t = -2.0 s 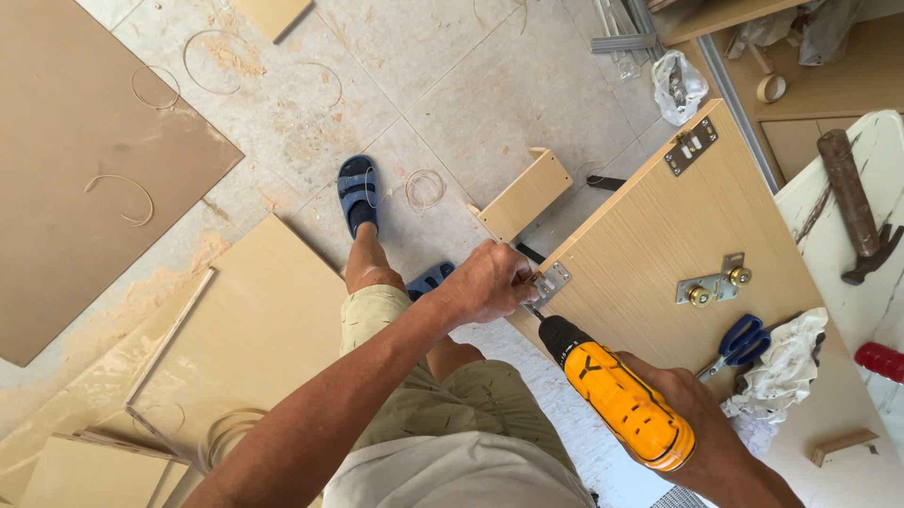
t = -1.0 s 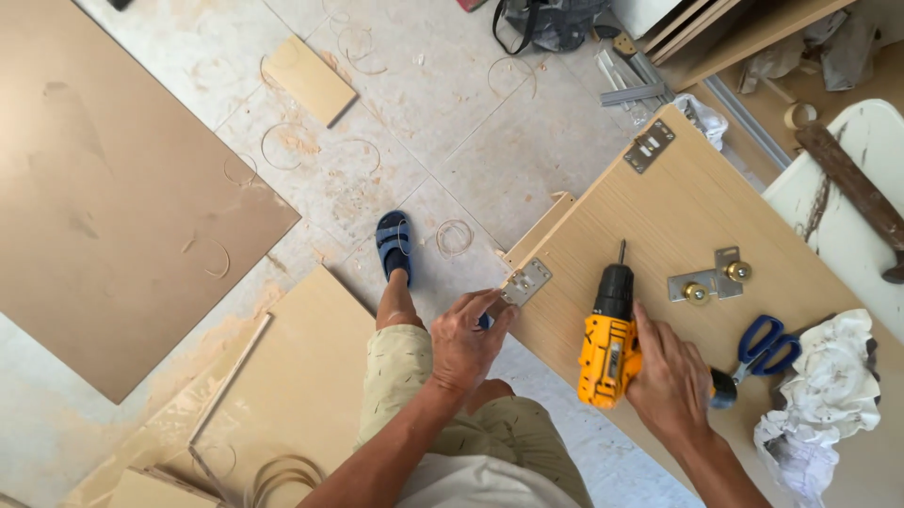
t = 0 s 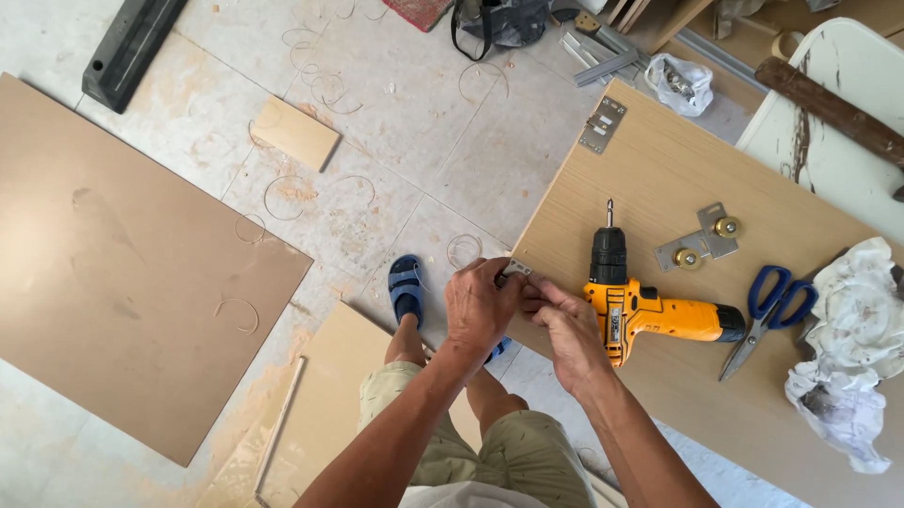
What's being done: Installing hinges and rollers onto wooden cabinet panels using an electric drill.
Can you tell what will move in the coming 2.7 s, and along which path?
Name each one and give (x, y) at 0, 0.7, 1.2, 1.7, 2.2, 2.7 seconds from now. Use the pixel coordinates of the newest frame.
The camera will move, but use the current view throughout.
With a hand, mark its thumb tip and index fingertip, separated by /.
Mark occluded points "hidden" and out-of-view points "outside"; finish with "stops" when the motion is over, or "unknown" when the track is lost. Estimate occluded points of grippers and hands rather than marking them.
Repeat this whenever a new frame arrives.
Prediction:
metal hinge plate: (516, 271) (510, 283) (516, 283) (516, 287) (519, 283) (509, 296)
left hand: (519, 276)/(509, 263) (488, 320)/(487, 295) (492, 287)/(490, 286) (510, 254)/(518, 251) (517, 265)/(517, 265) (512, 272)/(511, 270)
right hand: (535, 314)/(521, 277) (529, 324)/(525, 280) (577, 331)/(566, 297) (557, 326)/(563, 289) (511, 315)/(542, 266) (531, 330)/(552, 303)

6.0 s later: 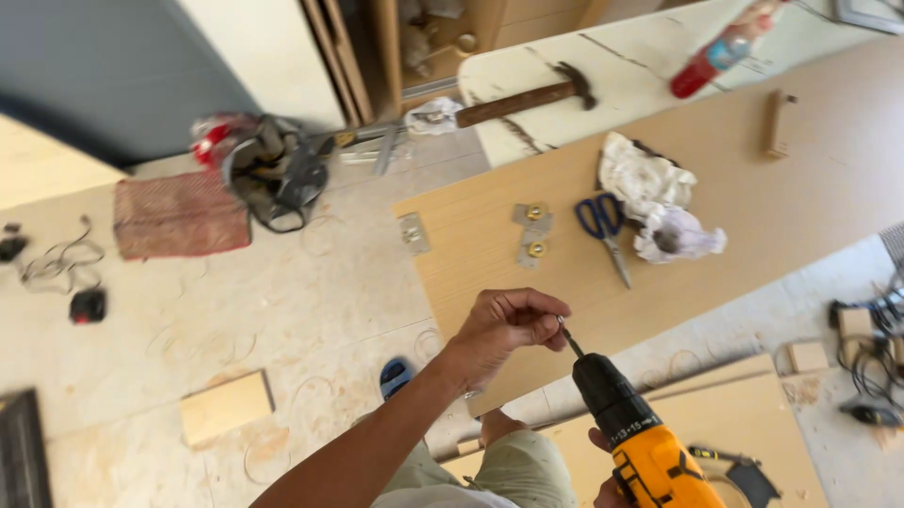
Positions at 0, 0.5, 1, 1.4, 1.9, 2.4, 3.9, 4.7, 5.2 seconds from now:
yellow cordless drill: hidden (648, 430) (573, 467) (516, 422) (512, 411) (500, 404) (486, 380) (490, 378) (553, 337)
small screw: (561, 322) (491, 360) (481, 402) hidden hidden hidden hidden hidden hidden
left hand: (553, 323)/(562, 314) (480, 354)/(490, 350) (467, 398)/(479, 398) (455, 377)/(462, 376) (456, 376)/(462, 372) (452, 375)/(462, 372) (455, 384)/(451, 379) (455, 385)/(450, 381) (443, 374)/(458, 377)

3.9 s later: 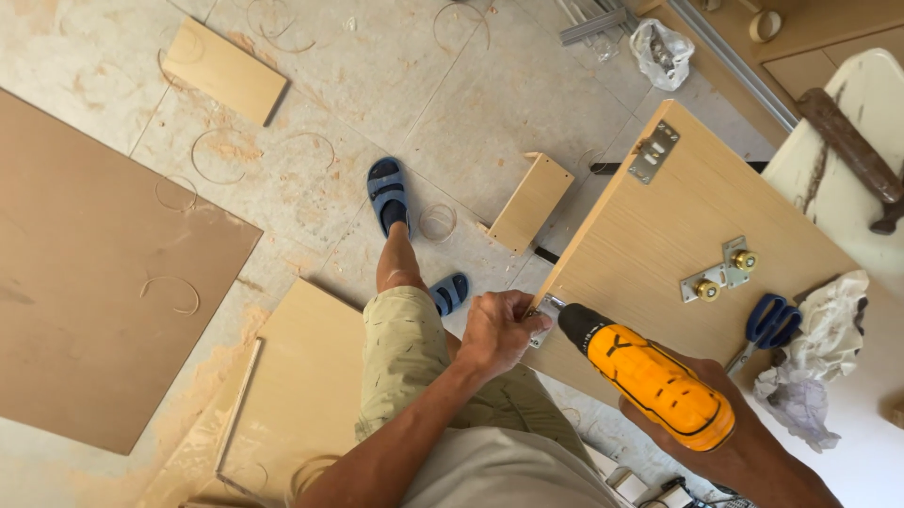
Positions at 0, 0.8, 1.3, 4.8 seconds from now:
yellow cordless drill: (650, 378) (638, 373) (729, 402) hidden
left hand: (546, 320)/(538, 307) (546, 320)/(537, 308) (538, 296)/(539, 310) (592, 363)/(597, 350)
right hand: (614, 404)/(620, 377) (635, 407)/(617, 347) (666, 428)/(663, 389) unknown

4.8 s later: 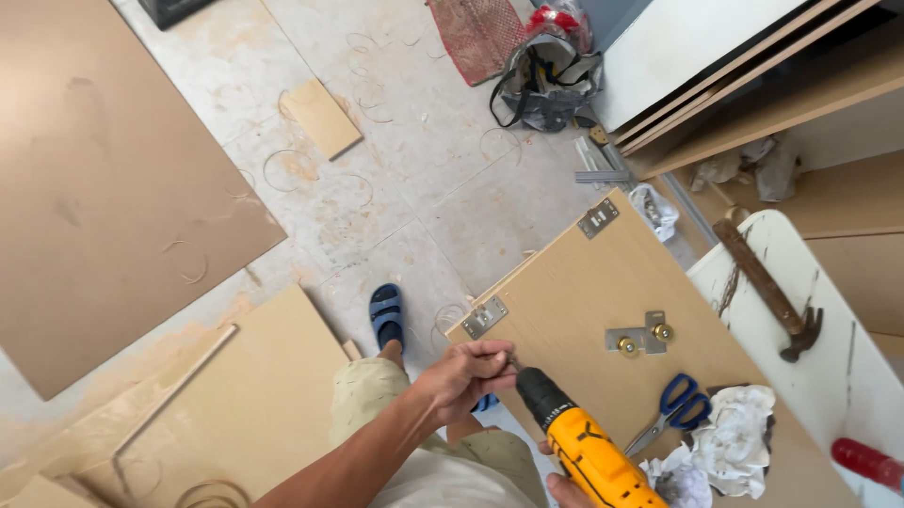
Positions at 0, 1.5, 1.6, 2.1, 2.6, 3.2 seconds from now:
left hand: (505, 357)/(513, 351) (473, 337)/(480, 337) (472, 337)/(478, 337) (471, 339)/(478, 338) (470, 337)/(477, 337) (455, 339)/(444, 330)

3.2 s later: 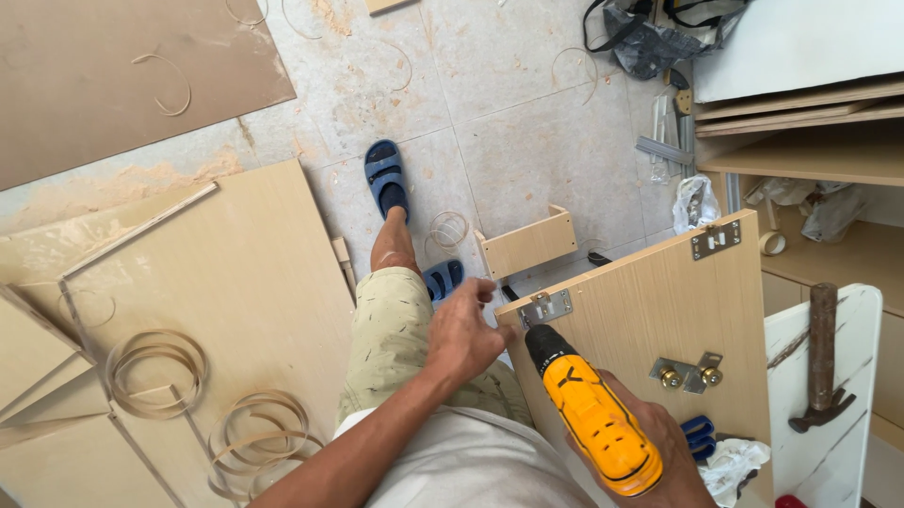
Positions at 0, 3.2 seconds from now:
yellow cordless drill: (593, 412) (645, 494)
left hand: (506, 323)/(494, 306) (598, 382)/(604, 385)
right hand: (571, 435)/(584, 366) (605, 498)/(626, 476)

